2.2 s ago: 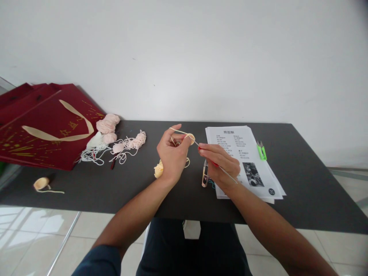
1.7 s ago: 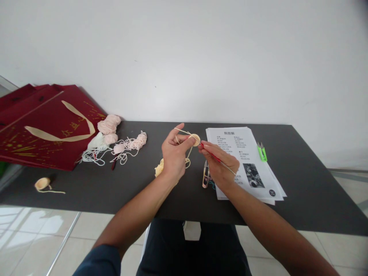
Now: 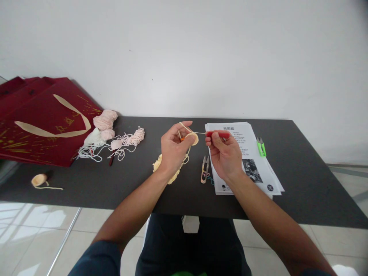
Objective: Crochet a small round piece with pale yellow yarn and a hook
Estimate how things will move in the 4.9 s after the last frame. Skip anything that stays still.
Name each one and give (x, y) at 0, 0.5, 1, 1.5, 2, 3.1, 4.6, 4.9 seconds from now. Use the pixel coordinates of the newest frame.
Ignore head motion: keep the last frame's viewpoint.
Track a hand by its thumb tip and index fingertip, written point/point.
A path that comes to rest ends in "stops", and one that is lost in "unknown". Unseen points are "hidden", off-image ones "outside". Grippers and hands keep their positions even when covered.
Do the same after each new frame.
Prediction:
red-handled crochet hook: (217, 134) (218, 139) (215, 152) (225, 135) (225, 140) (212, 137) (224, 139) (225, 139)
small round pale yellow crochet piece: (194, 140) (195, 142) (193, 139) (192, 140) (185, 142) (194, 140) stops
left hand: (197, 135)/(191, 123) (199, 135)/(186, 114) (196, 132)/(185, 115) (198, 137)/(188, 116) (191, 141)/(192, 120) (200, 137)/(188, 116) (198, 139)/(183, 116) (197, 139)/(183, 117)
right hand: (212, 132)/(212, 133) (209, 137)/(211, 135) (202, 149)/(205, 141) (216, 135)/(221, 134) (214, 140)/(219, 138) (208, 136)/(209, 135) (215, 137)/(221, 137) (216, 138)/(222, 137)

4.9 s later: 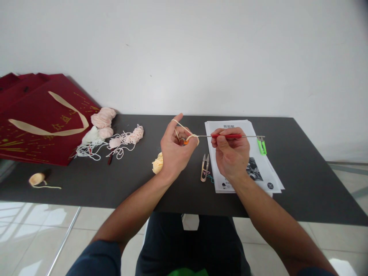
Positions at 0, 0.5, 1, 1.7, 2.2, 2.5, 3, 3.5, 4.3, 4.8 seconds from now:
red-handled crochet hook: (227, 136) (224, 143) (214, 151) (229, 140) (232, 138) (222, 132) (219, 134) (220, 140) (223, 134) (227, 137)
left hand: (198, 137)/(183, 114) (194, 133)/(181, 118) (195, 131)/(181, 117) (196, 137)/(186, 114) (196, 139)/(192, 117) (198, 138)/(195, 122) (199, 134)/(191, 115) (200, 135)/(188, 111) (200, 135)/(190, 115) (194, 137)/(189, 115)
right hand: (217, 135)/(223, 135) (212, 140)/(217, 139) (203, 148)/(204, 143) (213, 138)/(221, 137) (218, 136)/(225, 136) (217, 131)/(220, 131) (213, 133)/(215, 132) (209, 139)/(212, 135) (215, 134)/(219, 132) (216, 137)/(220, 135)

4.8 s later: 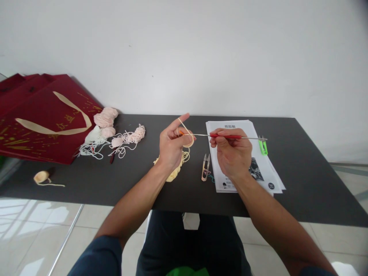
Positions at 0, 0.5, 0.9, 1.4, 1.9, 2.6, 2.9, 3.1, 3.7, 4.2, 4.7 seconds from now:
red-handled crochet hook: (227, 136) (225, 139) (226, 141) (222, 135) (225, 138) (221, 134) (215, 135) (214, 135) (214, 135) (222, 136) (225, 140)
small round pale yellow crochet piece: (188, 140) (184, 141) (183, 141) (188, 140) (185, 140) (187, 141) (194, 139) (194, 139) (196, 140) (193, 139) (192, 138)
left hand: (194, 137)/(189, 115) (188, 141)/(194, 121) (187, 142)/(196, 123) (196, 136)/(194, 115) (191, 138)/(193, 117) (193, 139)/(197, 128) (201, 138)/(197, 120) (201, 137)/(193, 117) (199, 138)/(194, 120) (195, 135)/(189, 118) (195, 133)/(188, 118)
right hand: (216, 137)/(220, 135) (213, 140)/(218, 138) (212, 142)/(219, 140) (215, 135)/(220, 133) (214, 139)/(220, 136) (216, 135)/(220, 134) (211, 134)/(212, 132) (209, 134)/(211, 134) (209, 134)/(210, 133) (214, 134)/(219, 133) (214, 138)/(219, 136)

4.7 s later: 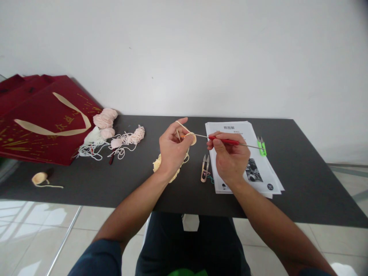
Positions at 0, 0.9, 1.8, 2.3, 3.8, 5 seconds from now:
red-handled crochet hook: (225, 141) (215, 146) (231, 139) (218, 135) (225, 136) (222, 135)
left hand: (195, 134)/(188, 119) (194, 133)/(189, 118) (195, 140)/(195, 124) (197, 138)/(197, 133) (197, 136)/(192, 120) (195, 141)/(196, 129)
right hand: (213, 139)/(218, 138) (205, 144)/(207, 140) (218, 138)/(223, 137) (212, 134)/(212, 133) (215, 136)/(220, 133) (216, 136)/(219, 135)

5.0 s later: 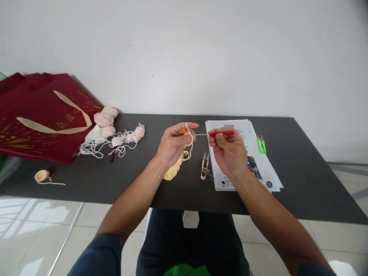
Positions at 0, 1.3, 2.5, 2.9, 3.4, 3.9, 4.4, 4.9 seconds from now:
red-handled crochet hook: (221, 133) (214, 134) (225, 139) (224, 141) (216, 153) (212, 152) (223, 137) (227, 139)
left hand: (194, 138)/(196, 126) (191, 137)/(196, 126) (195, 136)/(192, 121) (194, 135)/(190, 123) (191, 132)/(185, 122) (194, 132)/(188, 119) (197, 135)/(191, 119) (193, 137)/(194, 126)
right hand: (216, 133)/(218, 132) (209, 133)/(211, 133) (214, 137)/(219, 136) (212, 140)/(218, 138) (205, 148)/(205, 146) (202, 150)/(202, 145) (213, 137)/(217, 135) (214, 138)/(219, 137)

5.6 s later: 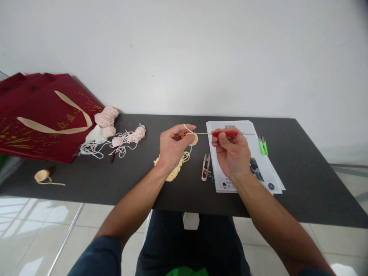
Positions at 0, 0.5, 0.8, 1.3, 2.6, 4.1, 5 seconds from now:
red-handled crochet hook: (225, 133) (227, 134) (227, 135) (217, 134) (224, 135) (221, 135) (216, 136)
right hand: (218, 133)/(222, 133) (218, 135)/(224, 134) (218, 135)/(224, 134) (213, 132)/(216, 133) (216, 134)/(222, 134) (215, 133)/(217, 134) (211, 134)/(214, 134)

